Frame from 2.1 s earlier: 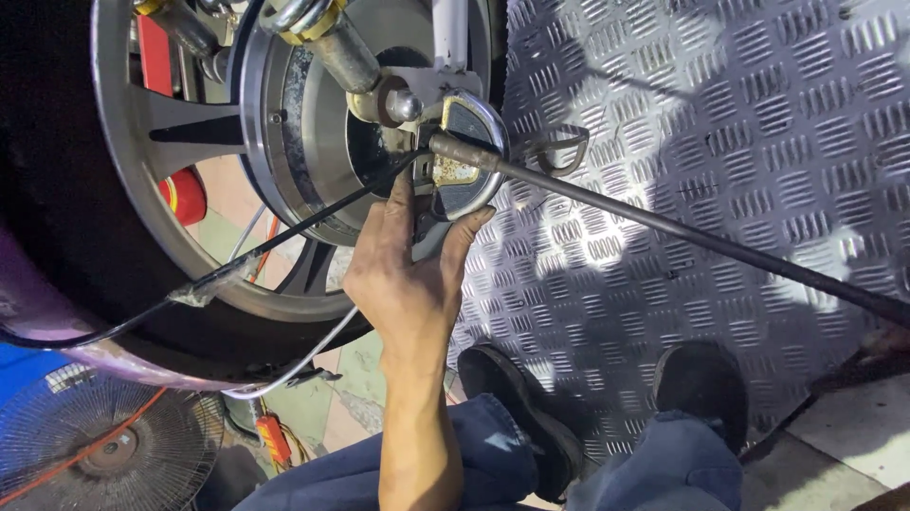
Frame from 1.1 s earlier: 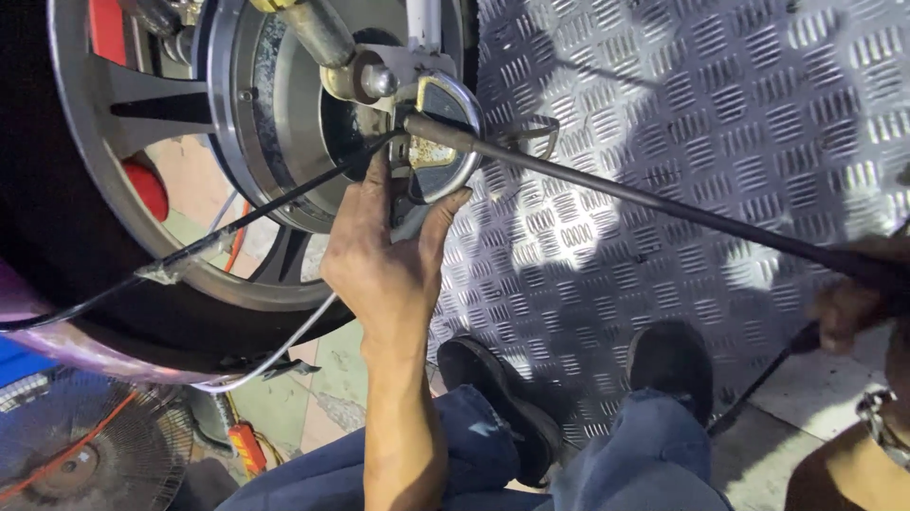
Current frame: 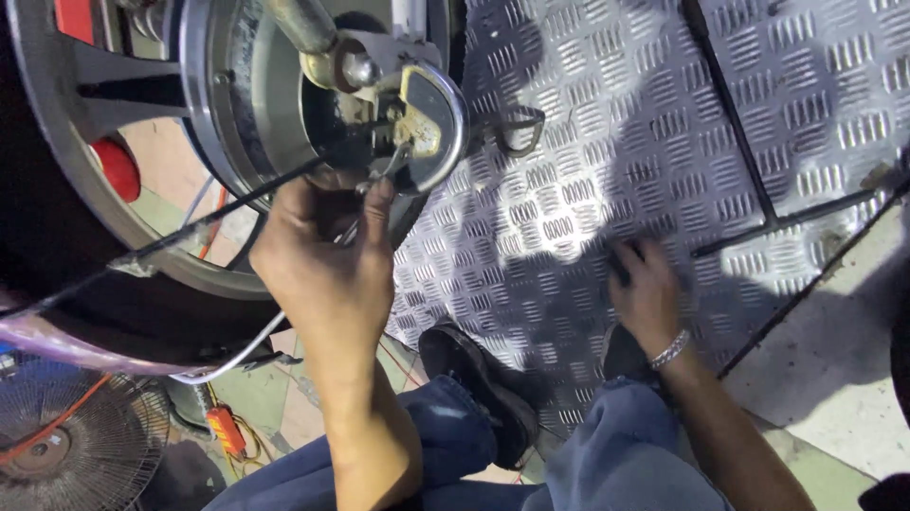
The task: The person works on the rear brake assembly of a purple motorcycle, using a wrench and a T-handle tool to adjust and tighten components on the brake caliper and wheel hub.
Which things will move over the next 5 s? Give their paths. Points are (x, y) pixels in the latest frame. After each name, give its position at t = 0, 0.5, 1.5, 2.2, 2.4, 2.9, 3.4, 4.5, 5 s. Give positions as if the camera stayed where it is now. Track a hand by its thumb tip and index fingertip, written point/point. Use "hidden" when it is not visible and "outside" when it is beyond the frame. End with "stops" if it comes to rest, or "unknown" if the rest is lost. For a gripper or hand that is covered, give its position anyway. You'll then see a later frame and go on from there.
small metal bolt: hidden (580, 220) (387, 149) (381, 151) (386, 145) (392, 150) (384, 147) (379, 139) (375, 145)
silver fender stay rod: (276, 321) (280, 305) stops
left hand: (386, 184)/(359, 185) (369, 165)/(352, 166) (367, 161)/(356, 146) (368, 164)/(357, 146) (367, 165)/(357, 146) (370, 164)/(360, 150) (369, 164)/(359, 149) (365, 170)/(354, 150) (363, 173)/(355, 150)
right hand: (620, 266)/(623, 238) (573, 228)/(583, 215) (381, 150)/(391, 150) (383, 145)/(387, 145) (385, 140)/(395, 147) (385, 144)/(398, 140) (375, 151)/(392, 136) (372, 141)/(389, 142) (374, 147)/(384, 140)

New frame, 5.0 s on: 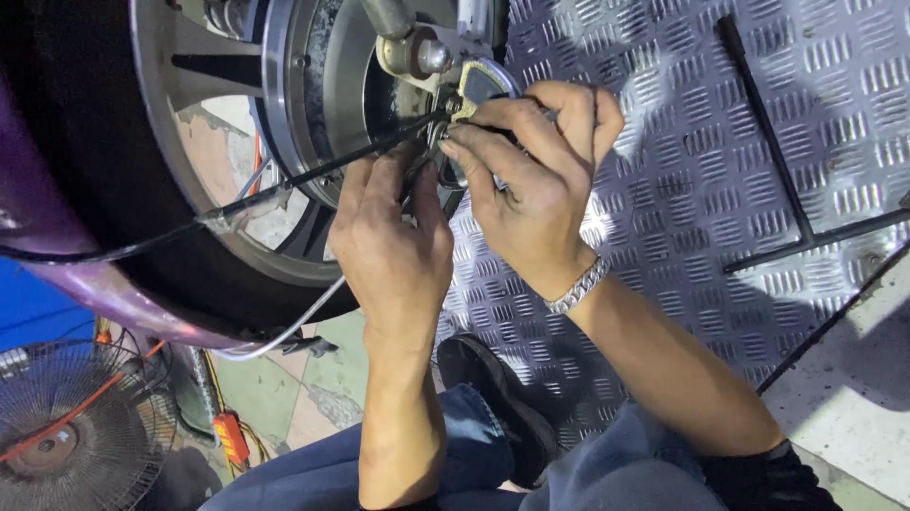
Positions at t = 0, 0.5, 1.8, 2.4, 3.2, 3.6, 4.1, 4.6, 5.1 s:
silver fender stay rod: (334, 288) (336, 284) (337, 283) (340, 278) (341, 277) (339, 279) (343, 281) (340, 285) (358, 269)
left hand: (421, 168)/(415, 145) (424, 164)/(416, 147) (425, 163)/(416, 145) (424, 159)/(415, 142) (426, 159)/(415, 142) (424, 159)/(414, 145) (429, 158)/(423, 162) (434, 188)/(433, 178) (441, 154)/(422, 168)

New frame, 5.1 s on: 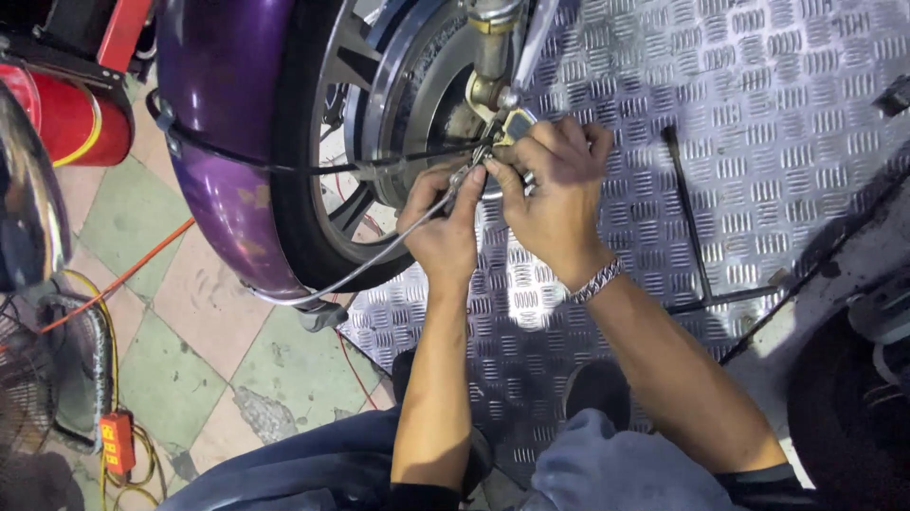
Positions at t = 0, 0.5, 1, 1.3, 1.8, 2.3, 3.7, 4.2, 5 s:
black T-handle socket wrench: (688, 217) (688, 217) (688, 217) (688, 217) (688, 217) (688, 217) (688, 217) (688, 217) (664, 239)
left hand: (483, 166)/(463, 173) (488, 170)/(482, 181) (478, 171)/(481, 170) (481, 170)/(482, 172) (478, 171)/(479, 175) (482, 170)/(481, 173) (479, 168)/(482, 175) (479, 169)/(481, 176) (636, 247)/(629, 239)
right hand: (485, 156)/(501, 162) (488, 157)/(499, 162) (488, 154)/(499, 157) (485, 158)/(494, 159) (487, 158)/(495, 161) (488, 161)/(496, 160) (486, 157)/(499, 164) (485, 160)/(498, 159) (695, 299)/(708, 300)

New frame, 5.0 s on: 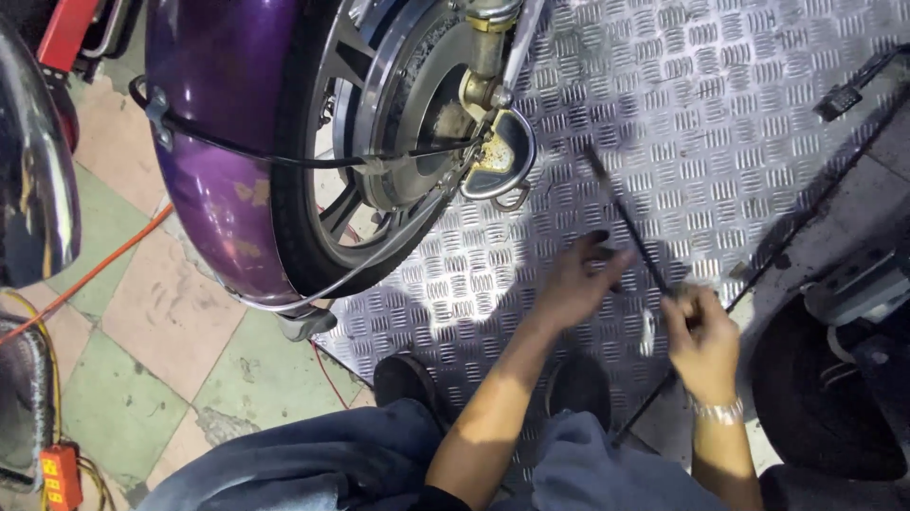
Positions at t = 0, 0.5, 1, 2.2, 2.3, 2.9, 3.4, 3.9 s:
black T-handle socket wrench: (638, 241) (617, 265) (620, 256) (621, 241) (622, 243) (626, 247) (625, 243) (630, 237)
left hand: (618, 247)/(610, 241) (579, 213)/(600, 230) (573, 207)/(596, 221) (605, 221)/(625, 227) (603, 221)/(622, 227) (588, 211)/(608, 219) (581, 207)/(601, 214) (574, 199)/(594, 213)
right hand: (668, 298)/(680, 298) (739, 415)/(740, 347) (733, 349)/(738, 326) (787, 319)/(789, 333) (763, 332)/(781, 316) (803, 316)/(803, 354) (772, 327)/(816, 297) (795, 328)/(806, 347)

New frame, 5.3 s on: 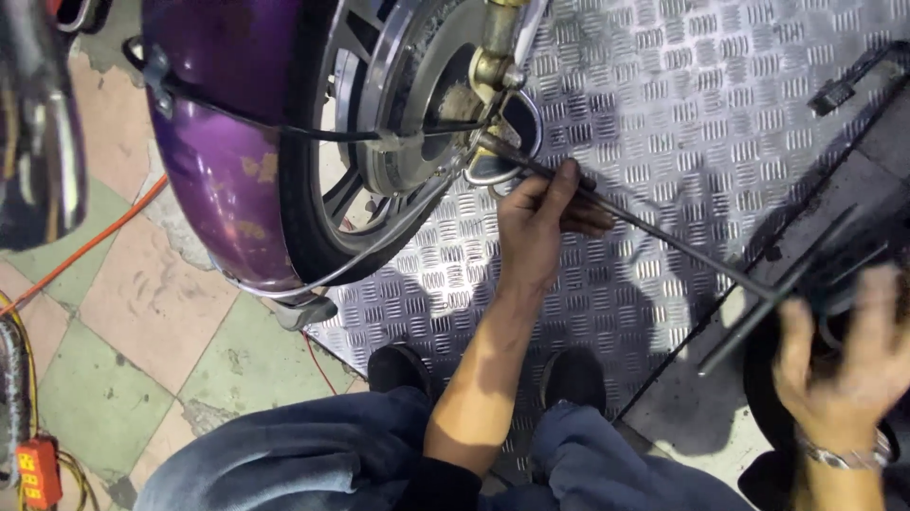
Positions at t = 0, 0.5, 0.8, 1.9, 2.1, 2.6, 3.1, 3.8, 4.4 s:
black T-handle socket wrench: (633, 220) (637, 221) (640, 221) (637, 205) (653, 206) (639, 203) (640, 222) (619, 219) (633, 238)
left hand: (574, 168)/(594, 187) (571, 167)/(590, 188) (573, 166)/(596, 190) (590, 167)/(610, 178) (647, 195)/(670, 209) (641, 198)/(661, 209) (642, 200)/(645, 200) (561, 174)/(590, 186) (589, 199)/(613, 210)
right hand: (811, 302)/(864, 261) (744, 326)/(805, 270) (788, 296)/(780, 273) (813, 286)/(763, 295) (847, 260)/(773, 310) (777, 245)/(767, 293) (765, 291)/(764, 331) (722, 293)/(725, 277) (729, 303)/(726, 302)

